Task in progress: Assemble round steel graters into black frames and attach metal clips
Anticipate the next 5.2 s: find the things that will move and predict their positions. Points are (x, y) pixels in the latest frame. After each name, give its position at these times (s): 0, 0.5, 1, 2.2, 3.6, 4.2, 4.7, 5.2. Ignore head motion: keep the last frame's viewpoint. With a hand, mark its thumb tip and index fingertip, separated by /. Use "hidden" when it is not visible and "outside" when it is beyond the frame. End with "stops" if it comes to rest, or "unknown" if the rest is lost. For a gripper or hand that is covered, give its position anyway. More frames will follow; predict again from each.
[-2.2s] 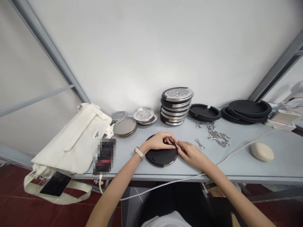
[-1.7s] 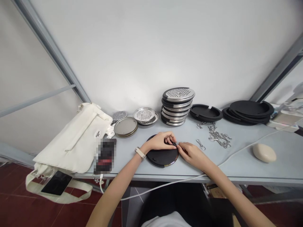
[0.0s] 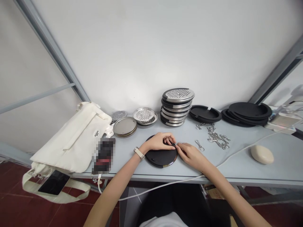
small metal clip: (175, 145) (175, 145) (175, 145) (175, 145) (175, 145) (176, 145) (178, 140) (173, 143)
right hand: (176, 147)/(177, 154) (176, 147)/(178, 154) (177, 147)/(178, 154) (177, 147)/(179, 154) (176, 147)/(177, 153) (177, 146)/(177, 153) (180, 143)/(180, 148) (176, 146)/(176, 153)

